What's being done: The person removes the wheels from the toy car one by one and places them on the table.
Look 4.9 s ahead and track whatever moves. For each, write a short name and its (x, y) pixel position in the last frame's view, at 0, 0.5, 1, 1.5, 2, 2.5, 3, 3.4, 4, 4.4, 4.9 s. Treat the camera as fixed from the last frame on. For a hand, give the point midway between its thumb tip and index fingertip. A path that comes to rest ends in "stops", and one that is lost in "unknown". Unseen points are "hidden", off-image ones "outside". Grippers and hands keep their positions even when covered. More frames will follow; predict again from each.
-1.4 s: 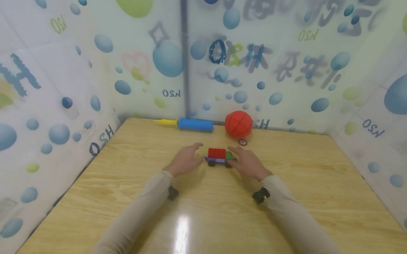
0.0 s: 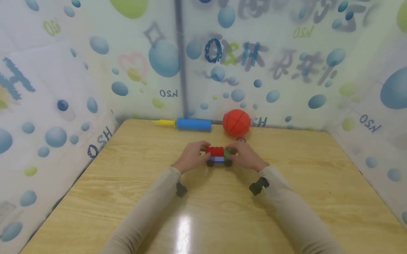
black toy wheel: (228, 163) (227, 161) (229, 159) (229, 154) (225, 143) (223, 143) stops
black toy wheel: (210, 163) (209, 164) (210, 165) (214, 166) (218, 161) stops
left hand: (208, 150) (214, 152) (215, 152) (215, 150) (215, 143) (215, 145) (214, 144) (214, 141) stops
right hand: (222, 153) (220, 153) (219, 150) (221, 142) (228, 135) (227, 138) (226, 140) (223, 140) (219, 139) stops

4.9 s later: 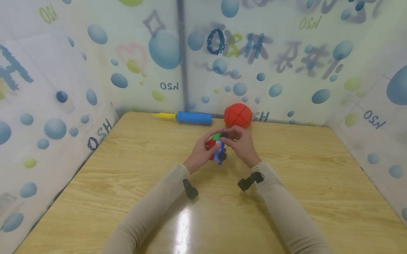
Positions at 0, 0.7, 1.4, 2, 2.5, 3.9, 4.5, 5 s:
toy block car: (217, 147) (216, 149) (215, 150) (214, 144) (210, 143) stops
black toy wheel: (225, 135) (224, 136) (224, 139) (227, 131) (225, 137) (227, 144) stops
black toy wheel: (223, 156) (220, 158) (218, 160) (217, 155) (214, 153) (213, 151) stops
left hand: (218, 137) (218, 138) (217, 139) (214, 134) (210, 132) (208, 130) stops
right hand: (218, 135) (218, 138) (218, 143) (224, 130) (223, 137) (225, 144) (228, 143) (230, 142)

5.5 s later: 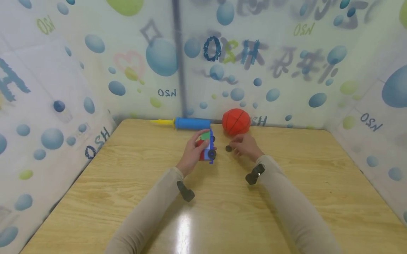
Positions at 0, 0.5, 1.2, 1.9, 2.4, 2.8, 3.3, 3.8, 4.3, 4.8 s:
black toy wheel: (212, 154) (213, 154) (214, 152) (215, 152) (214, 154) (213, 154) (212, 153) (213, 151) (225, 143) (233, 146)
right hand: (227, 144) (226, 144) (217, 147) (210, 152) (209, 155) (208, 156) (208, 156) (209, 153) (221, 142) (230, 144)

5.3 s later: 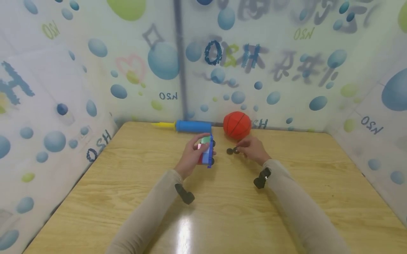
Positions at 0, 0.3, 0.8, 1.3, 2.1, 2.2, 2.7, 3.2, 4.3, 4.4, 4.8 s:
left hand: (205, 138) (204, 138) (203, 137) (203, 137) (205, 135) (204, 135) (199, 134) (197, 133) (198, 133) (197, 134) (202, 139)
right hand: (234, 148) (235, 148) (236, 149) (237, 149) (227, 145) (223, 145) (213, 148) (202, 153) (206, 148) (207, 148) (211, 147)

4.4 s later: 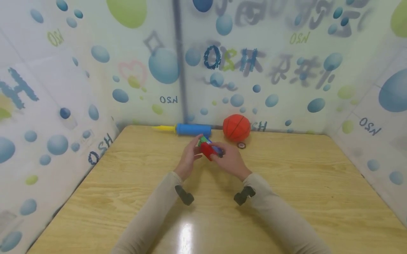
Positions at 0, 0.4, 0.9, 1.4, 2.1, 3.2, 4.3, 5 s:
toy block car: (209, 148) (209, 151) (211, 155) (212, 157) (212, 158) (213, 158) (211, 161) (209, 155)
black toy wheel: hidden (214, 160) (216, 163) (219, 166) (222, 161) (223, 150) stops
black toy wheel: hidden hidden hidden hidden (206, 173) (217, 170) (214, 172) (211, 166)
left hand: (197, 136) (201, 141) (209, 150) (213, 154) (214, 150) (212, 144) (211, 148) (207, 141)
right hand: (206, 150) (210, 148) (214, 148) (216, 151) (222, 147) (217, 149) (213, 155) (217, 154)

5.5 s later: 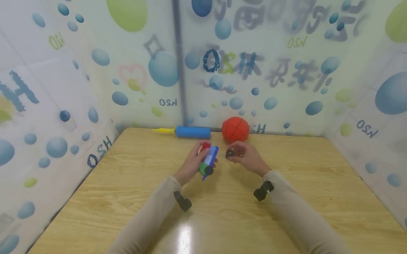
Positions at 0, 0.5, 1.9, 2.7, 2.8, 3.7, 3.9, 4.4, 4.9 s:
black toy wheel: (230, 153) (238, 151) (243, 157) hidden hidden hidden (243, 158) stops
left hand: (207, 145) (204, 145) (206, 147) (205, 145) (205, 145) (200, 144) (198, 143) (199, 142) (202, 144)
right hand: (225, 155) (233, 153) (239, 159) (230, 154) (228, 155) (210, 164) (207, 168) (205, 171) (203, 174)

